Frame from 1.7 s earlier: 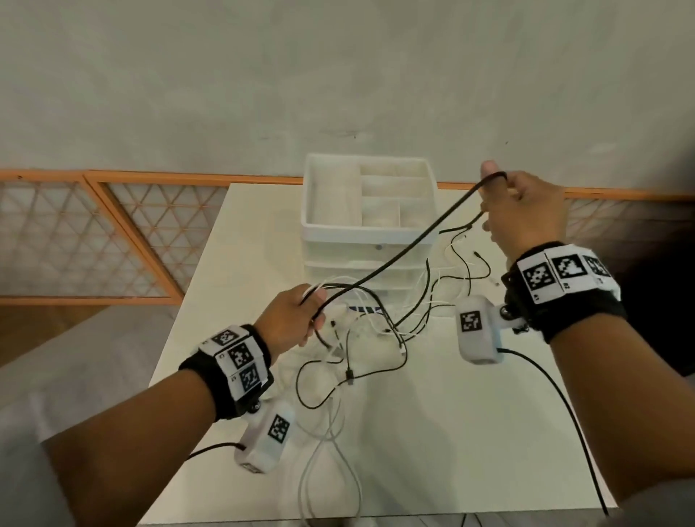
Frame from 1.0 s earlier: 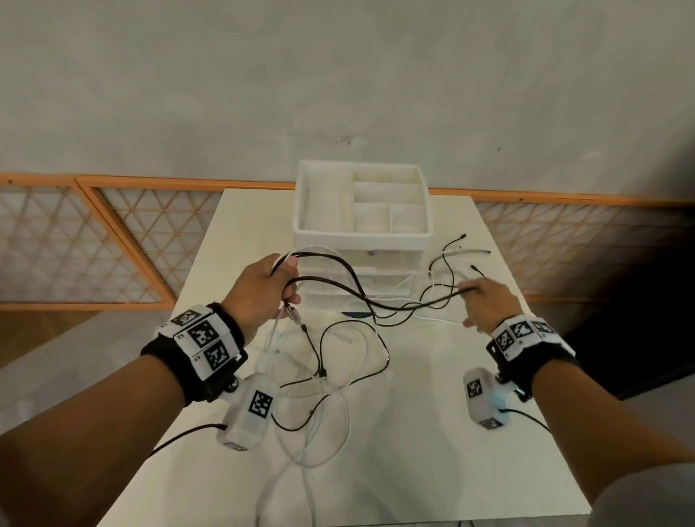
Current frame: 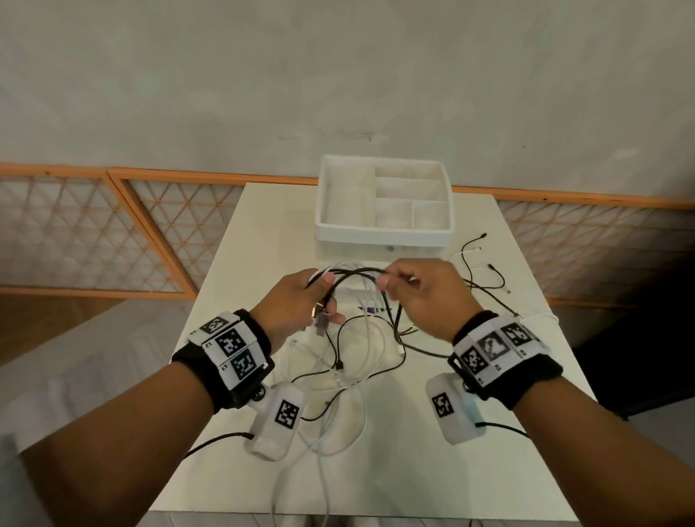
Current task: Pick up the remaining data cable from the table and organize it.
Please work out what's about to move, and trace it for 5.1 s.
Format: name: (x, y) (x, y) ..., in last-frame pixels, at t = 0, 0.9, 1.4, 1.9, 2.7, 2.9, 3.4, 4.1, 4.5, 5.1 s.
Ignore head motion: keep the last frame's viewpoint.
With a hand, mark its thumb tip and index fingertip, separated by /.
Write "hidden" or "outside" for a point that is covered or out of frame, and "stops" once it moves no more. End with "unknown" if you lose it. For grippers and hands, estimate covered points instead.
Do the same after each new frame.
bundle of black and white data cables: (375, 276) (392, 280) (373, 322) (363, 335) (365, 284) (368, 275) (355, 294) (350, 316) (350, 276) (379, 336)
long white data cable: (313, 448) (313, 448) (313, 448) (313, 448) (307, 441) (314, 438) (315, 437) (444, 220) (401, 162) (474, 220)
left hand: (332, 269)/(332, 294) (324, 319)/(304, 345) (357, 323)/(341, 339) (303, 351)/(303, 361) (314, 259)/(317, 286) (320, 249)/(326, 275) (357, 284)/(350, 315) (287, 281)/(284, 302) (303, 229)/(309, 241) (321, 306)/(315, 325)
right hand: (377, 280)/(385, 297) (474, 256)/(477, 261) (375, 341)/(389, 353) (378, 377)/(374, 345) (391, 276)/(387, 277) (374, 320)/(376, 325) (350, 312)/(361, 319) (485, 180)/(477, 193) (414, 243)/(406, 260) (506, 180)/(519, 163)

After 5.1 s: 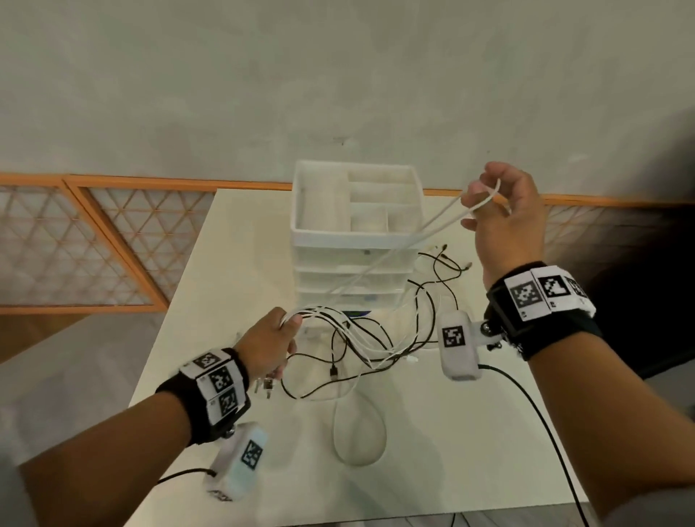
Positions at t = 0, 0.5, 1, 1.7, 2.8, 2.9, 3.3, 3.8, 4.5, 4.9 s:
bundle of black and white data cables: (358, 339) (333, 317) (352, 298) (375, 281) (338, 320) (330, 323) (334, 327) (333, 325) (377, 328) (384, 289)
long white data cable: (445, 223) (414, 221) (422, 157) hidden hidden hidden hidden hidden hidden hidden
thin black data cable: (331, 381) (331, 381) (331, 381) (331, 381) (331, 381) (331, 381) (331, 381) (311, 254) (403, 244) (384, 266)
left hand: (300, 312)/(293, 332) (265, 282)/(268, 299) (308, 266)/(301, 285) (358, 255)/(360, 288) (289, 318)/(274, 338) (271, 322)/(260, 344) (282, 326)/(272, 343) (275, 319)/(273, 334) (347, 316)/(342, 328) (371, 270)/(369, 283)
right hand: (473, 184)/(484, 167) (440, 190)/(455, 186) (440, 163)/(460, 152) (357, 303)/(367, 304) (373, 328)/(369, 326) (374, 325)/(387, 299) (316, 377)/(311, 343) (373, 226)/(364, 227) (477, 203)/(482, 187) (382, 267)/(376, 254)

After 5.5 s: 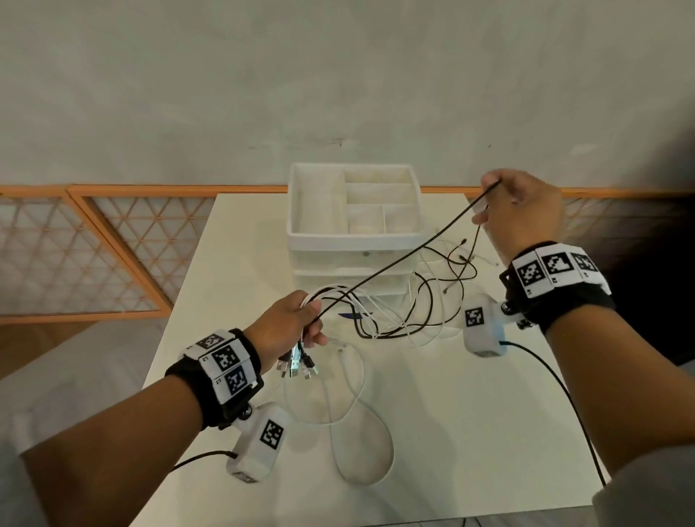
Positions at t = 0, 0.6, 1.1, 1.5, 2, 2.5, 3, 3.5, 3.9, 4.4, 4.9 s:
bundle of black and white data cables: (364, 317) (367, 312) (349, 325) (362, 327) (359, 309) (358, 279) (338, 302) (356, 330) (336, 325) (351, 295) (326, 329)
thin white data cable: (345, 413) (345, 413) (345, 413) (305, 369) (402, 240) (372, 297) (355, 273) (407, 246) (385, 279) (358, 271) (423, 228)
left hand: (320, 301)/(313, 314) (364, 292)/(349, 320) (278, 338)/(285, 347) (319, 323)/(316, 340) (305, 291)/(305, 312) (327, 266)/(334, 275) (283, 291)/(284, 304) (307, 307)/(295, 333) (275, 295)/(276, 327) (313, 257)/(307, 292) (274, 280)/(256, 309)
right hand: (492, 174)/(482, 177) (345, 323)/(345, 310) (379, 352)/(385, 315) (308, 386)/(305, 391) (424, 243)/(422, 253) (372, 289)/(374, 303) (384, 275)/(377, 283) (429, 245)/(423, 254) (410, 270)/(404, 262) (389, 270)/(386, 268) (452, 213)/(443, 220)

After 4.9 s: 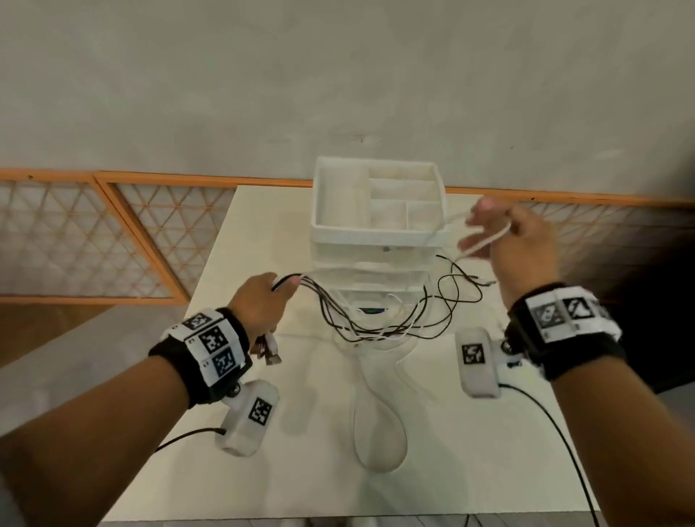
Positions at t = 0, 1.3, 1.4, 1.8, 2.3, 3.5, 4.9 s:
bundle of black and white data cables: (347, 321) (361, 288) (371, 278) (376, 303) (375, 333) (385, 305) (397, 338)
thin white data cable: (456, 223) (410, 356) hidden hidden hidden hidden hidden
flat white data cable: (381, 471) (381, 471) (381, 471) (381, 471) (346, 380) (413, 260) (498, 210)
left hand: (298, 270)/(280, 297) (322, 240)/(316, 268) (345, 234)/(344, 275) (312, 296)/(308, 323) (334, 346)/(314, 362) (352, 282)/(348, 302) (345, 321)/(325, 345)
right hand: (480, 210)/(470, 217) (428, 315)/(422, 265) (377, 306)/(394, 238) (431, 308)/(427, 293) (358, 401)/(367, 396) (403, 261)/(413, 282) (502, 163)/(507, 153)

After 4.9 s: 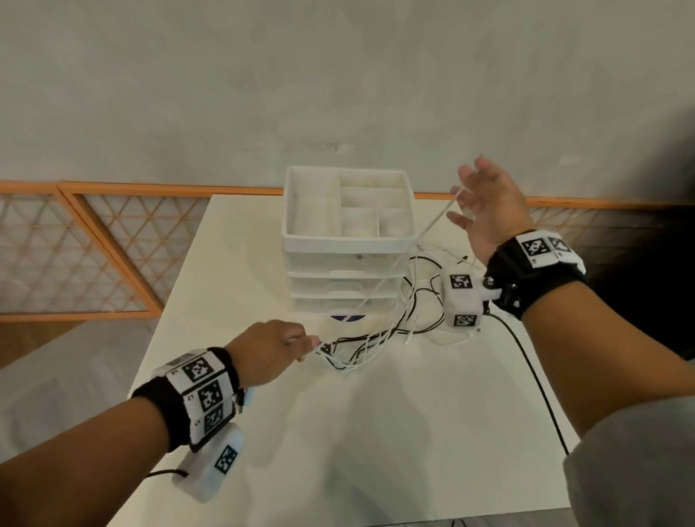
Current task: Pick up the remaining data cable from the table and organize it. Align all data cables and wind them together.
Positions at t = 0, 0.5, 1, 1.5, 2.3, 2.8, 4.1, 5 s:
bundle of black and white data cables: (369, 346) (353, 342) (356, 313) (343, 355) (357, 301) (366, 325) (374, 321) (356, 332)
flat white data cable: (434, 223) (461, 177) hidden hidden hidden hidden hidden hidden
left hand: (316, 331)/(297, 356) (284, 320)/(273, 345) (343, 298)/(335, 326) (335, 359)/(340, 360) (303, 268)/(345, 295) (367, 297)/(348, 307) (381, 310)/(355, 284) (328, 268)/(322, 259)
right hand: (461, 172)/(469, 162) (462, 156)/(465, 116) (327, 332)/(327, 293) (324, 376)/(319, 315) (367, 303)/(358, 289) (342, 328)/(338, 332) (352, 328)/(348, 321) (340, 333)/(345, 334)

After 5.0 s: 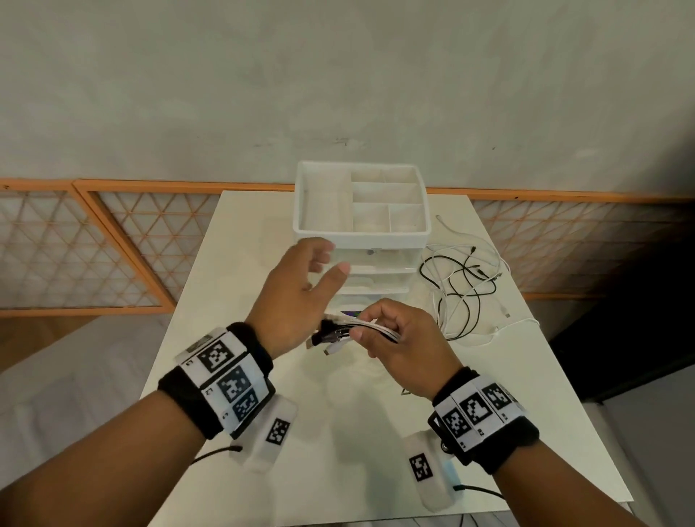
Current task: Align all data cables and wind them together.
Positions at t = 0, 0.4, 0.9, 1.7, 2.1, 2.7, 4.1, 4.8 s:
bundle of black and white data cables: (369, 327) (362, 327) (370, 343) (355, 286) (353, 282) (355, 280) (360, 297) (300, 334)
left hand: (341, 263)/(335, 254) (373, 274)/(328, 316) (314, 272)/(278, 301) (275, 208)/(276, 250) (331, 238)/(321, 287) (306, 264)/(293, 301) (310, 236)/(313, 273) (204, 252)/(209, 287)
right hand: (354, 328)/(358, 328) (362, 326)/(366, 323) (454, 244)/(460, 242) (468, 317)/(454, 283) (356, 279)/(353, 269) (393, 307)/(396, 303) (395, 286)/(391, 266) (452, 317)/(440, 306)

